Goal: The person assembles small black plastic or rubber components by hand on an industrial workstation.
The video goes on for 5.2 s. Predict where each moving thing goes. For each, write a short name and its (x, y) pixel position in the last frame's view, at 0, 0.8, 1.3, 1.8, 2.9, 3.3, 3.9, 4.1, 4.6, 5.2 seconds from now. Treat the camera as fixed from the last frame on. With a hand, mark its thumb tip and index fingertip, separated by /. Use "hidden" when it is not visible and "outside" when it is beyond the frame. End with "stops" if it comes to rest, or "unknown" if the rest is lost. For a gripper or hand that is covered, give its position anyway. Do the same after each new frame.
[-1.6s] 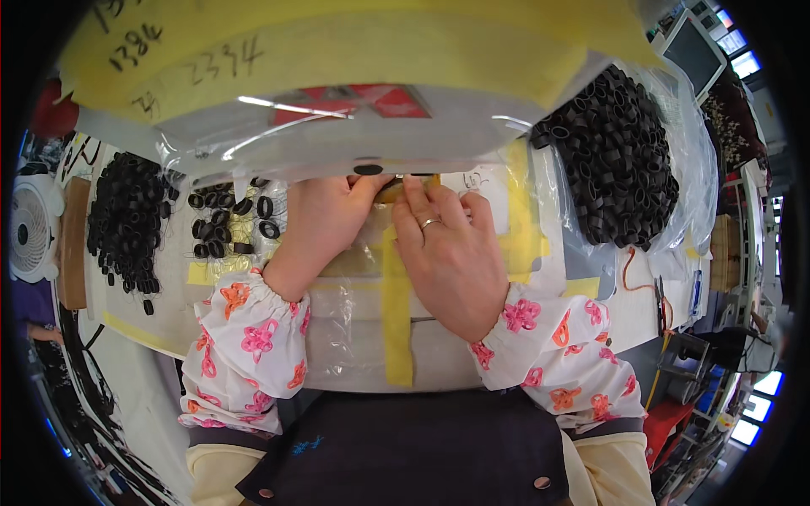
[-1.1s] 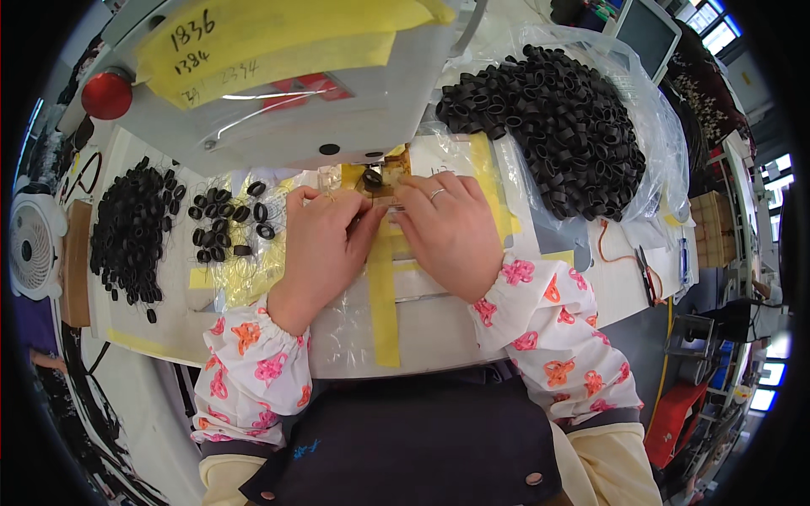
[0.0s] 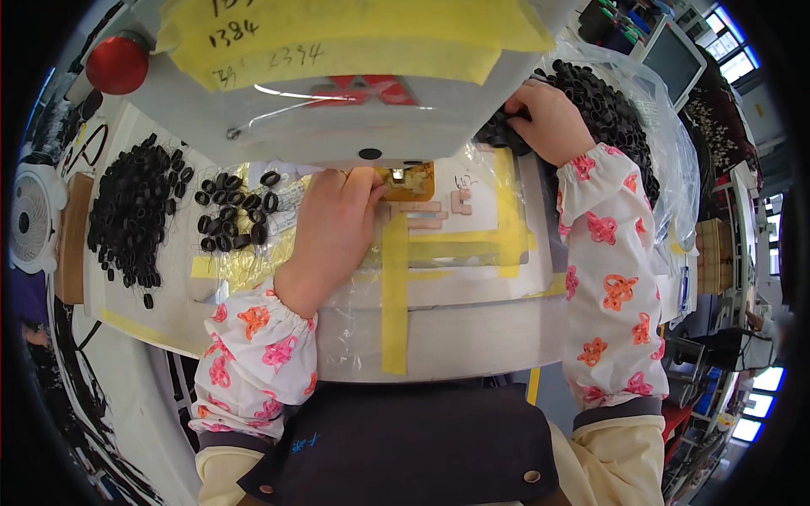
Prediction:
small black loop: (516, 114) (403, 199) (379, 204) (400, 182) (398, 176) (398, 179) (398, 182) (388, 179) hidden hidden
left hand: (376, 187)/(369, 181) (396, 204)/(385, 204) (391, 211)/(384, 202) (392, 189)/(385, 180) (389, 176)/(379, 167) (388, 176)/(378, 170) (386, 177)/(380, 176) (379, 174)/(372, 177) (348, 167)/(329, 171) (361, 208)/(354, 198)
right hand: (517, 121)/(510, 110) (407, 213)/(407, 193) (405, 225)/(396, 208) (412, 189)/(414, 172) (416, 224)/(411, 203) (420, 228)/(414, 201) (415, 233)/(409, 206) (412, 229)/(406, 202) (384, 215)/(389, 201) (370, 179)/(373, 174)

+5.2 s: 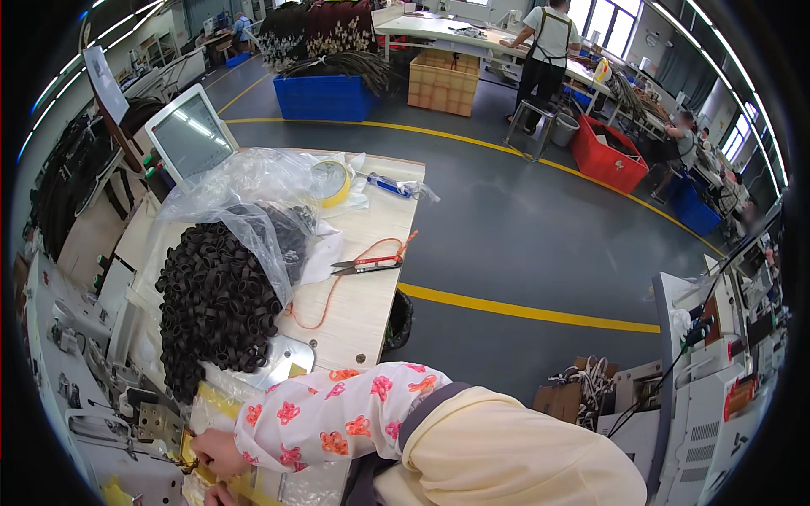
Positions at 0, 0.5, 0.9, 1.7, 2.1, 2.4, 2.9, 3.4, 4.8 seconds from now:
left hand: (222, 486)/(220, 482) (225, 475)/(218, 470) (225, 473)/(219, 467) (221, 466)/(215, 458) (219, 465)/(212, 458) (219, 467)/(215, 461) (220, 468)/(218, 462) (209, 458)/(208, 461) (212, 467)/(201, 463)
right hand: (213, 464)/(211, 461) (222, 463)/(220, 459) (223, 466)/(227, 462) (247, 466)/(226, 460) (244, 466)/(226, 459) (246, 467)/(230, 459) (244, 469)/(229, 461) (242, 464)/(223, 458) (217, 448)/(210, 445)

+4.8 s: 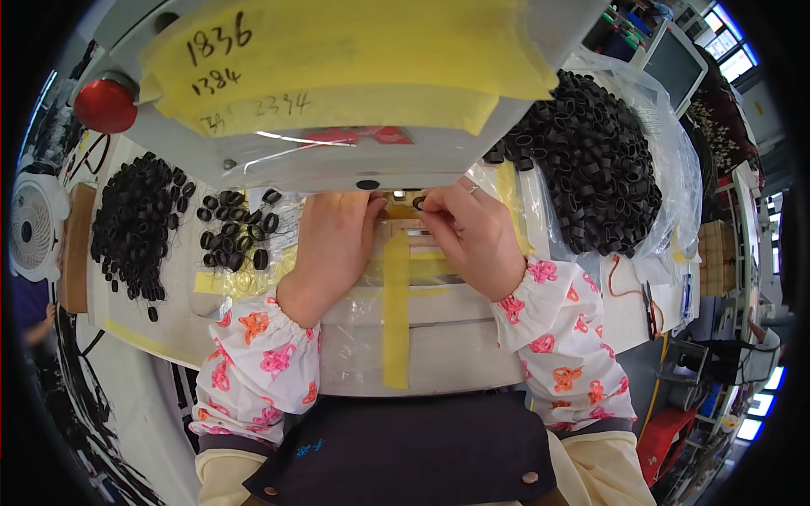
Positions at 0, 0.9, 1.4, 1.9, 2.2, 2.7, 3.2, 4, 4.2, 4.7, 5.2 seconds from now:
small black loop: (419, 202) (380, 223) (397, 209) (402, 189) (397, 189) (401, 194) (397, 198) (392, 197) (394, 198) (398, 190) (410, 217)
left hand: (379, 201)/(377, 184) (399, 236)/(389, 225) (399, 216)/(386, 209) (394, 196)/(377, 196) (393, 195)/(375, 195) (389, 189)/(380, 183) (387, 191)/(378, 187) (382, 192)/(374, 187) (383, 191)/(377, 190) (378, 193)/(369, 184) (396, 272)/(401, 260)
right hand: (434, 211)/(439, 202) (407, 250)/(393, 219) (410, 219)/(413, 204) (419, 205)/(417, 189) (423, 238)/(414, 208) (420, 243)/(411, 215) (419, 247)/(408, 214) (420, 249)/(405, 212) (421, 249)/(407, 213) (426, 239)/(417, 209) (403, 228)/(404, 219)

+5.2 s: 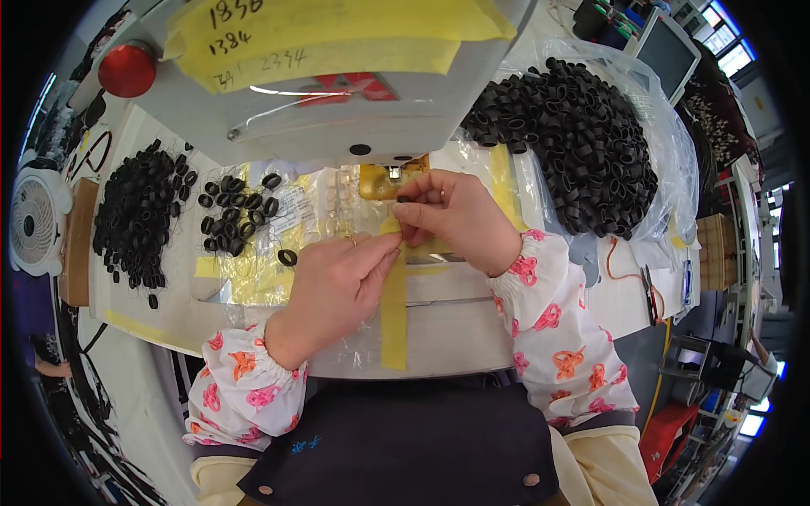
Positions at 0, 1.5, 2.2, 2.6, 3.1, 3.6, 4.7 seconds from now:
small black loop: (405, 201) (392, 183) hidden hidden hidden (395, 180) hidden
left hand: (390, 252)/(395, 240) (384, 185)/(370, 174) (377, 182)/(381, 174) (375, 188)/(378, 174) (372, 182)/(378, 176) (385, 175)/(377, 171) (374, 185)/(362, 163)
right hand: (397, 210)/(399, 203) (413, 230)/(403, 198) (411, 234)/(407, 202) (409, 234)/(402, 199) (404, 235)/(399, 200) (413, 229)/(406, 197) (456, 171)/(463, 158)

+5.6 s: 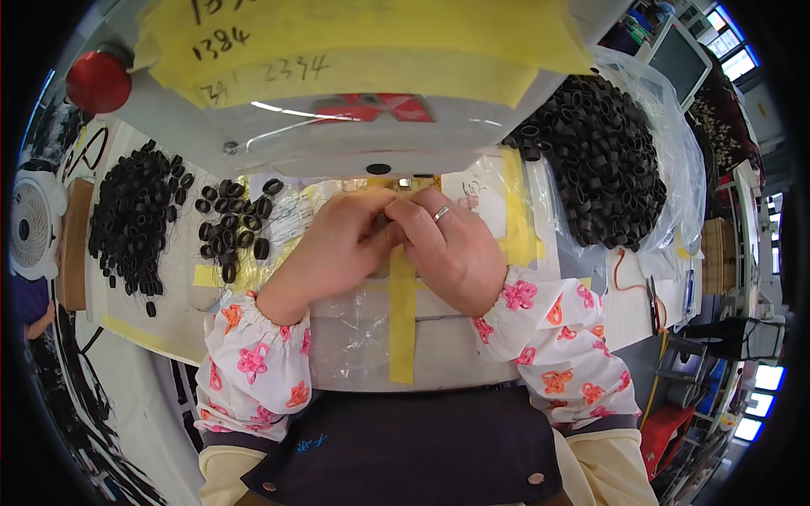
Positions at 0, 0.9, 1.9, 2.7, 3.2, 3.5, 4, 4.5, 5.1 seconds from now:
small black loop: (383, 219) (402, 183) (404, 183) (405, 184) (405, 179) (407, 185) (397, 294) (396, 205) (408, 187)
left hand: (407, 229)/(405, 213) (399, 192)/(387, 187) (393, 179)/(384, 172) (390, 180)/(383, 172) (389, 182)/(377, 175) (390, 223)/(386, 215) (403, 208)/(403, 202) (393, 213)/(398, 188) (394, 191)/(383, 178)
right hand: (415, 236)/(394, 210) (417, 192)/(420, 180) (423, 237)/(413, 207) (425, 238)/(414, 207) (428, 230)/(418, 205) (415, 196)/(424, 182) (396, 289)/(399, 275) (406, 207)/(412, 203) (421, 190)/(426, 183)

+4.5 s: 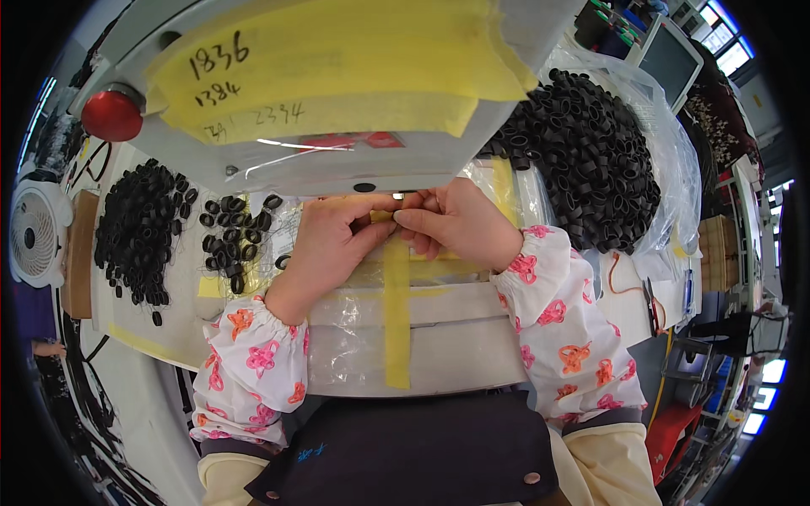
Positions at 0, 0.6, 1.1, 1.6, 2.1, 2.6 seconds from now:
small black loop: (391, 216) (402, 199) hidden hidden hidden hidden
left hand: (388, 224)/(393, 200) (389, 203)/(379, 191) (384, 199)/(378, 186) (381, 206)/(379, 194) (373, 207)/(376, 196) (386, 196)/(379, 187)
right hand: (400, 219)/(406, 215) (415, 201)/(420, 195) (412, 195)/(424, 190) stops

